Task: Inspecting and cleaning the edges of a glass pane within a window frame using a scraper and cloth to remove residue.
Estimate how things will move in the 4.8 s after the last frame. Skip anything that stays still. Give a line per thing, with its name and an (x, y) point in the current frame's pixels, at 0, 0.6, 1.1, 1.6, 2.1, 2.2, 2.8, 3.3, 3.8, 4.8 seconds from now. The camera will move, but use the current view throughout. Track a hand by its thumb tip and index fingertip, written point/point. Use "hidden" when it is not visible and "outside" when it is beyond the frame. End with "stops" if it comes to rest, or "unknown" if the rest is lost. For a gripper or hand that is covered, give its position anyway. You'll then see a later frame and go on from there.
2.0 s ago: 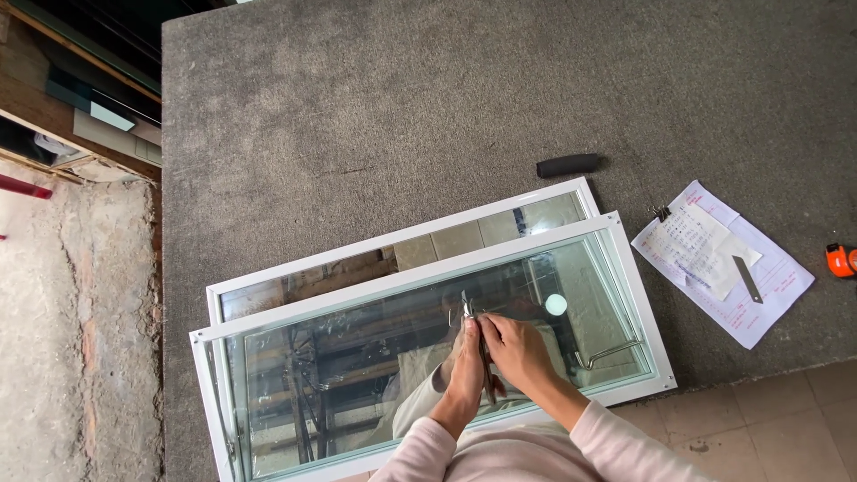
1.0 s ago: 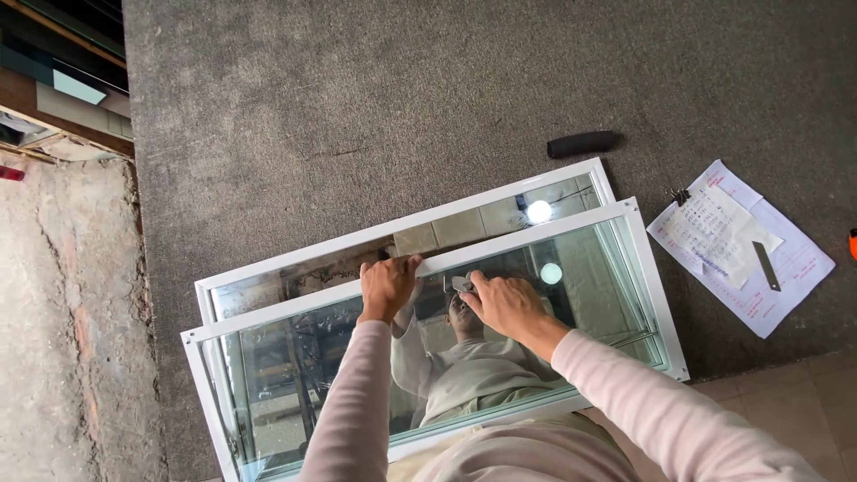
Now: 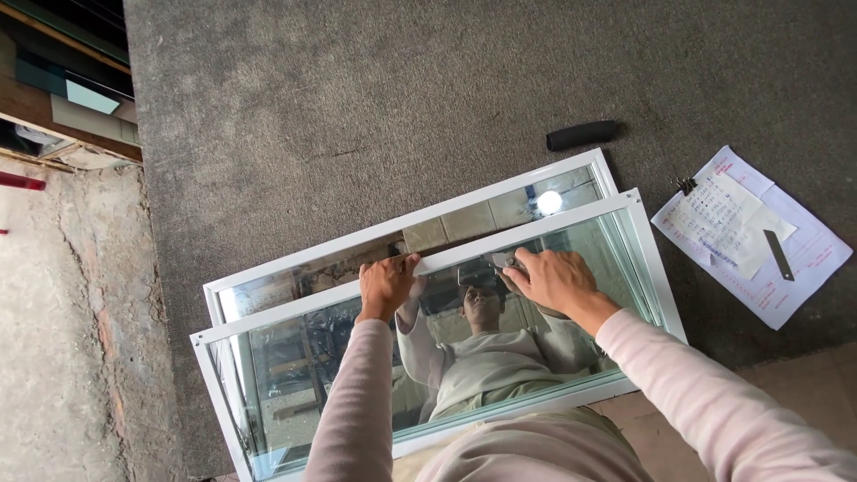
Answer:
metal utility knife scraper: (517, 266) (638, 247) (541, 263) (547, 251) (612, 248) (620, 253) (618, 242) (597, 247) (565, 315) (612, 241)
left hand: (415, 255)/(409, 280) (418, 257)/(412, 283) (491, 231)/(486, 244) (490, 232)/(477, 256) (490, 237)/(475, 260) (487, 236)/(473, 259) (492, 236)/(478, 258) (490, 239)/(480, 258) (475, 250)/(450, 276) (472, 247)/(457, 261)
right hand: (512, 273)/(529, 271) (638, 258)/(655, 257) (540, 273)/(546, 264) (552, 260)/(549, 249) (605, 250)/(600, 240) (609, 262)/(620, 254) (622, 235)/(609, 239) (598, 239)/(587, 245) (578, 298)/(557, 298) (613, 235)/(589, 262)

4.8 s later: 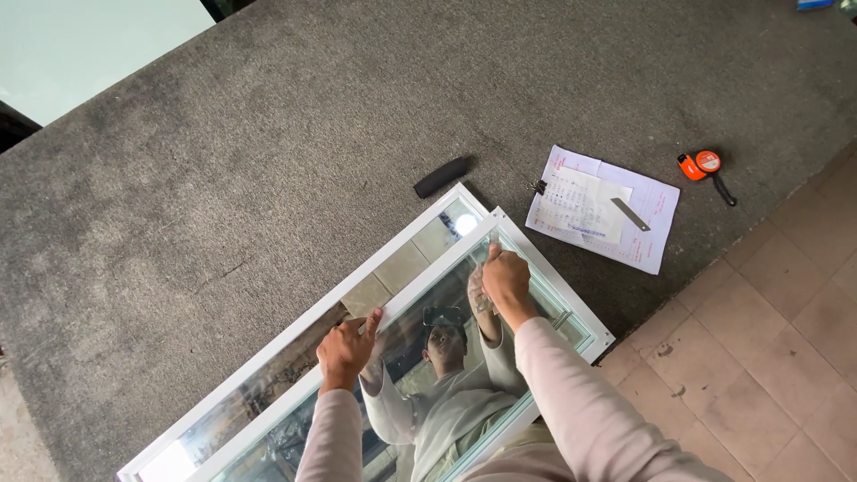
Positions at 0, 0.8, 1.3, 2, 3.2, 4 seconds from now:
metal utility knife scraper: (495, 254) (476, 280) (439, 319) (432, 304) (540, 250) (502, 253)
right hand: (493, 250)/(486, 279) (469, 271)/(464, 303) (441, 329)/(444, 311) (428, 315)/(447, 304) (536, 260)/(559, 262) (497, 254)/(503, 272)

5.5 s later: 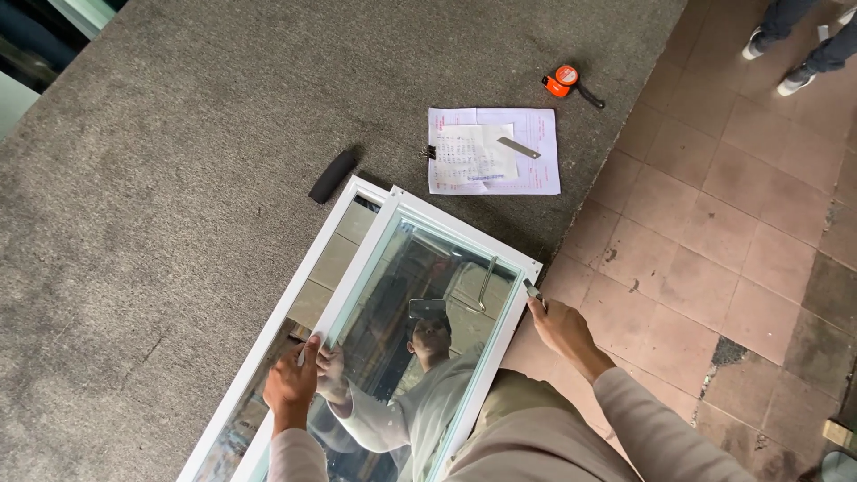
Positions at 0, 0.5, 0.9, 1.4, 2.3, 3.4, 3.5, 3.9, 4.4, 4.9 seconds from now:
metal utility knife scraper: (537, 297) (419, 231) (414, 227) (428, 231) (513, 283) (423, 232) (424, 231) (440, 239) (510, 279) (542, 312)
left hand: (316, 337)/(308, 347) (316, 337)/(313, 350) (315, 338)/(306, 346) (314, 337)/(307, 348) (315, 339)/(306, 348) (315, 338)/(306, 350) (316, 337)/(313, 345) (316, 337)/(316, 348) (315, 339)/(312, 351) (303, 355)/(296, 355)
right hand: (530, 297)/(542, 329) (411, 231)/(427, 245) (407, 224)/(416, 250) (422, 230)/(434, 248) (505, 281)/(519, 292) (418, 233)/(430, 247) (419, 232)/(432, 248) (436, 241)/(449, 252) (505, 282)/(518, 283) (527, 324)/(551, 321)

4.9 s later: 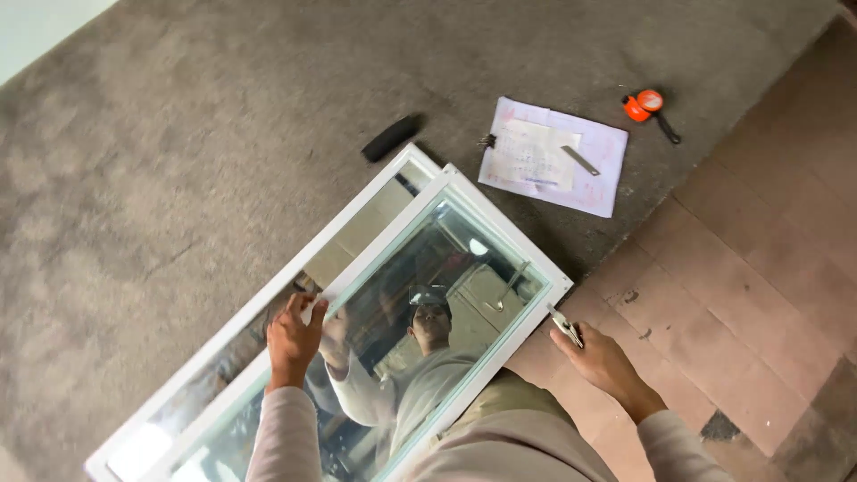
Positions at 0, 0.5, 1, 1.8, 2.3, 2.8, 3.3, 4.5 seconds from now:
metal utility knife scraper: (566, 328) (367, 403) outside outside outside outside outside (347, 477)
left hand: (322, 302)/(314, 300) outside outside outside outside outside outside outside
right hand: (550, 334)/(571, 339) (369, 397)/(389, 406) outside outside outside outside outside outside/(359, 468)

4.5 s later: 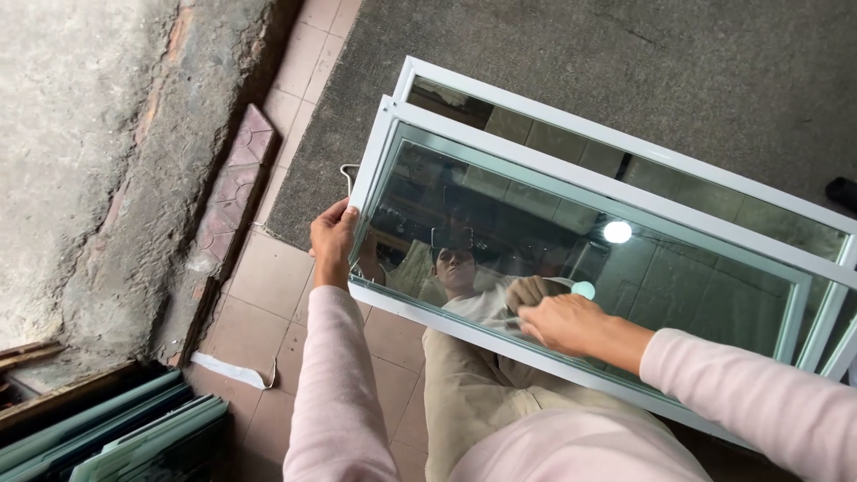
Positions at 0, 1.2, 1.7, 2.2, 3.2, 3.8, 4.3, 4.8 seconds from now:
metal utility knife scraper: (525, 321) (387, 289) (441, 306) (467, 314) (475, 306) (550, 347) (514, 311) (608, 371)
left hand: (355, 209)/(354, 199) (366, 295)/(353, 292) (364, 292)/(354, 291) (363, 289)/(353, 288) (359, 293)/(350, 291) (355, 293)/(345, 291) stops
right hand: (525, 328)/(534, 329) (409, 286)/(379, 284) (455, 308)/(430, 306) (484, 320)/(457, 320) (489, 310)/(468, 309) (575, 350)/(538, 348) (537, 319)/(508, 311) (642, 376)/(604, 369)

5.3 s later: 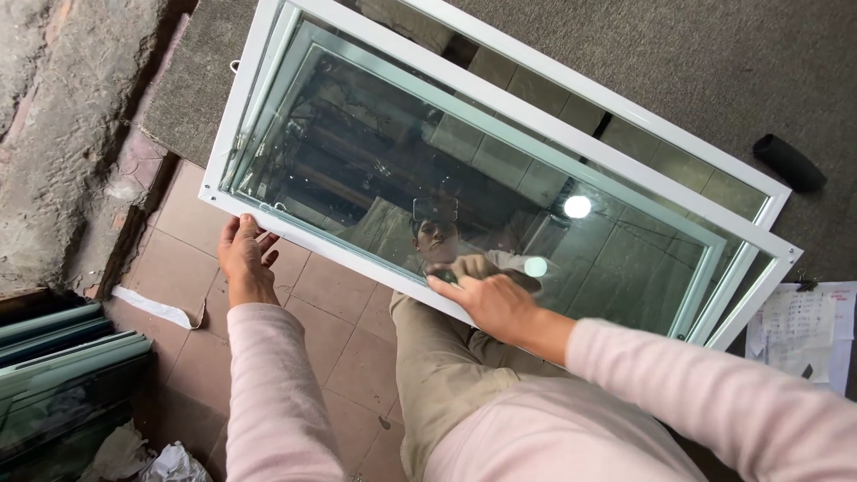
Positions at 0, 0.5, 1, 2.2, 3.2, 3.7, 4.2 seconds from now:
metal utility knife scraper: (443, 277) (521, 302) (577, 296) (631, 337) hidden hidden (614, 323)
left hand: (245, 215)/(241, 213) (244, 217)/(237, 216) (449, 305)/(441, 302) (495, 308)/(490, 309) unknown
right hand: (467, 293)/(426, 279) (534, 309)/(517, 307) (584, 303)/(574, 294) (645, 344)/(633, 336) unknown

